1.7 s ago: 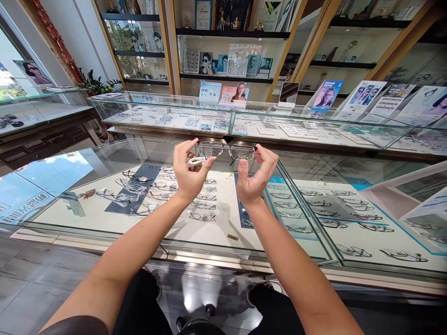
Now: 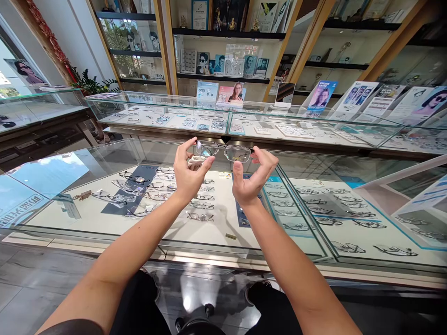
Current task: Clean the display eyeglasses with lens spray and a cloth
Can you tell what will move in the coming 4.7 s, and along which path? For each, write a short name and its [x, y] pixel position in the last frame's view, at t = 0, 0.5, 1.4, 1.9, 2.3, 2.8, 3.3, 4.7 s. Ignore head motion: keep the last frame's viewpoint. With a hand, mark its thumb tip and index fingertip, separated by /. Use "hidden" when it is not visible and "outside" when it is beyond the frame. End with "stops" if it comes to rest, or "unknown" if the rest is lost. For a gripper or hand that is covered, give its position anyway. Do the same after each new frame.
thin black-rimmed eyeglasses: [223, 150] [219, 150] [215, 151] [216, 152] [219, 153] [219, 154] [219, 154] [211, 170]
cream cleaning cloth: [196, 163] [193, 162] [195, 164] [195, 163] [193, 164] [192, 161] [192, 161] [190, 187]
left hand: [215, 158]/[198, 140] [213, 160]/[190, 138] [214, 161]/[194, 140] [215, 161]/[195, 140] [217, 160]/[194, 141] [214, 157]/[193, 142] [215, 157]/[194, 143] [206, 182]/[203, 184]
right hand: [237, 165]/[254, 146] [235, 163]/[249, 145] [251, 153]/[242, 151] [251, 152]/[241, 153] [251, 151]/[240, 153] [250, 150]/[241, 157] [249, 149]/[241, 154] [211, 173]/[213, 171]

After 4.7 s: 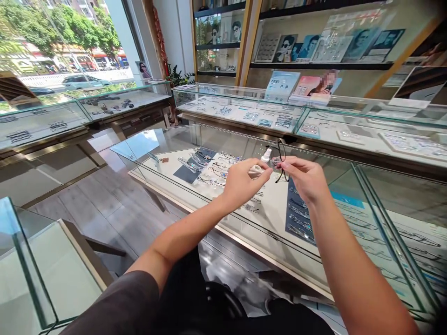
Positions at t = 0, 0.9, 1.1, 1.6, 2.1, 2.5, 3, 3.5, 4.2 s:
thin black-rimmed eyeglasses: [281, 160] [216, 163] [189, 168] [189, 170] [189, 174] [191, 172] [187, 170] stops
gray eyeglasses with white tag: [200, 160] [200, 160] [200, 160] [200, 160] [200, 160] [200, 160] [199, 157] [201, 155] [290, 149]
cream cleaning cloth: [256, 170] [204, 157] [187, 154] hidden hidden hidden hidden hidden [272, 138]
left hand: [274, 169]/[268, 171] [213, 166]/[212, 167] [180, 164]/[183, 167] [180, 166]/[183, 168] [181, 170]/[183, 171] [184, 169]/[185, 168] [187, 161]/[189, 160] [188, 153]/[189, 154] [297, 147]/[279, 149]
right hand: [279, 164]/[278, 164] [275, 198]/[272, 189] [300, 212]/[297, 211] [299, 215]/[296, 214] [300, 215]/[296, 215] [299, 216]/[296, 215] [300, 214]/[298, 219] [301, 214]/[298, 220] [309, 165]/[304, 185]

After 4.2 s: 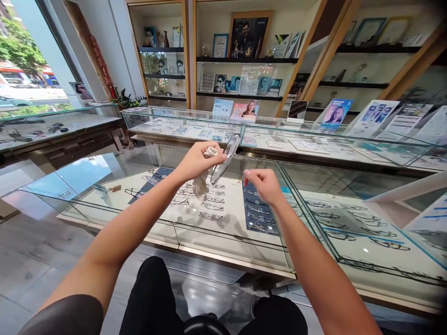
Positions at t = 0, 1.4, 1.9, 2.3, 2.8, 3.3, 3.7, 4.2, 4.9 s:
gray eyeglasses with white tag: [225, 160] [232, 163] [237, 169] [239, 173] [237, 173] [238, 173] [234, 162] [233, 161] [233, 165]
cream cleaning cloth: [210, 153] [220, 168] [225, 173] [223, 170] [215, 163] [215, 164] [220, 168] [220, 168] [223, 175]
left hand: [228, 157]/[218, 161] [231, 167]/[227, 171] [239, 174]/[232, 178] [236, 170]/[230, 174] [225, 159]/[221, 164] [226, 160]/[222, 165] [230, 166]/[226, 170] [230, 167]/[227, 170] [233, 169]/[228, 172]
right hand: [243, 170]/[245, 186] [256, 161]/[259, 156] [240, 166]/[250, 159] [249, 166]/[253, 157] [253, 170]/[255, 161] [255, 167]/[271, 149] [253, 166]/[268, 146] [251, 167]/[268, 145] [226, 177]/[225, 173]

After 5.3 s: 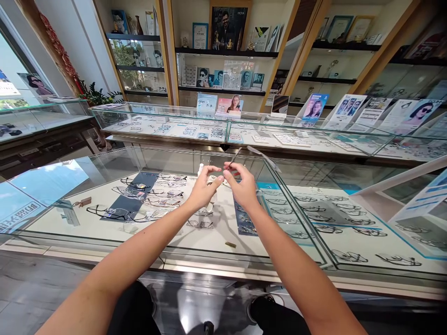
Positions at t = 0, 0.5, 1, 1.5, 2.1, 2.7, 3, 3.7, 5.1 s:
gray eyeglasses with white tag: [234, 162] [248, 157] [234, 163] [226, 169] [214, 177] [215, 178] [222, 171] [219, 176] [235, 165]
cream cleaning cloth: [215, 182] [214, 205] stops
left hand: [224, 175]/[219, 171] [212, 175]/[211, 171] [211, 173]/[208, 171] [188, 148]/[196, 176] [211, 164]/[201, 182] [211, 165]/[202, 182] [215, 170]/[204, 187] [212, 164]/[206, 186] [207, 179]/[204, 165]
right hand: [225, 171]/[224, 166] [242, 162]/[238, 164] [232, 166]/[228, 171] [223, 172]/[222, 179] [213, 182]/[211, 190] [214, 182]/[212, 190] [221, 173]/[219, 180] [218, 178]/[216, 185] [233, 165]/[232, 170]

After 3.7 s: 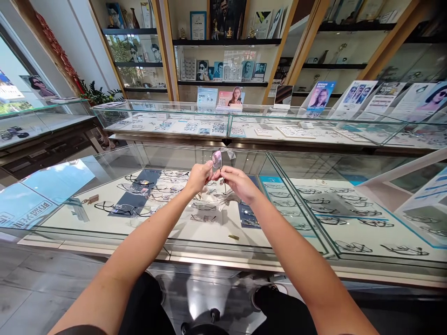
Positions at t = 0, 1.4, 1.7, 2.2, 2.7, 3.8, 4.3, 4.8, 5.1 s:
gray eyeglasses with white tag: [220, 170] [236, 159] [242, 156] [245, 155] [237, 159] [235, 158] [230, 162] stops
cream cleaning cloth: [217, 199] [217, 199] [227, 196] [224, 185] [218, 181] [213, 192] [212, 195] [222, 191] [219, 191]
left hand: [213, 159]/[208, 180] [209, 174]/[206, 160] [230, 196]/[229, 189] [220, 179]/[219, 179] [225, 168]/[221, 174] [220, 160]/[216, 171] [229, 173]/[224, 182] [231, 178]/[230, 182] [232, 179]/[229, 180]
right hand: [219, 173]/[218, 179] [234, 159]/[233, 164] [241, 155]/[239, 159] [245, 153]/[242, 158] [237, 158]/[234, 163] [231, 161]/[227, 163] [227, 166]/[224, 169] [229, 164]/[225, 168] [230, 162]/[224, 166]

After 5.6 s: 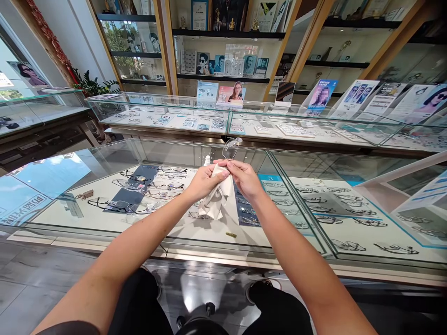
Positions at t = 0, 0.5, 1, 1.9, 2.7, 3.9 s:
gray eyeglasses with white tag: [228, 158] [229, 159] [227, 159] [220, 170] stops
cream cleaning cloth: [217, 191] [217, 190] [215, 190] [207, 190] [208, 186] [208, 184]
left hand: [230, 173]/[227, 177] [226, 168]/[225, 178] [226, 166]/[224, 174] [212, 152]/[220, 165] [219, 160]/[218, 164] [223, 173]/[218, 164]
right hand: [227, 163]/[218, 165] [227, 162]/[221, 165] [224, 164]/[224, 169] [220, 172]/[222, 177] [222, 169]/[224, 173] [218, 173]/[223, 178]

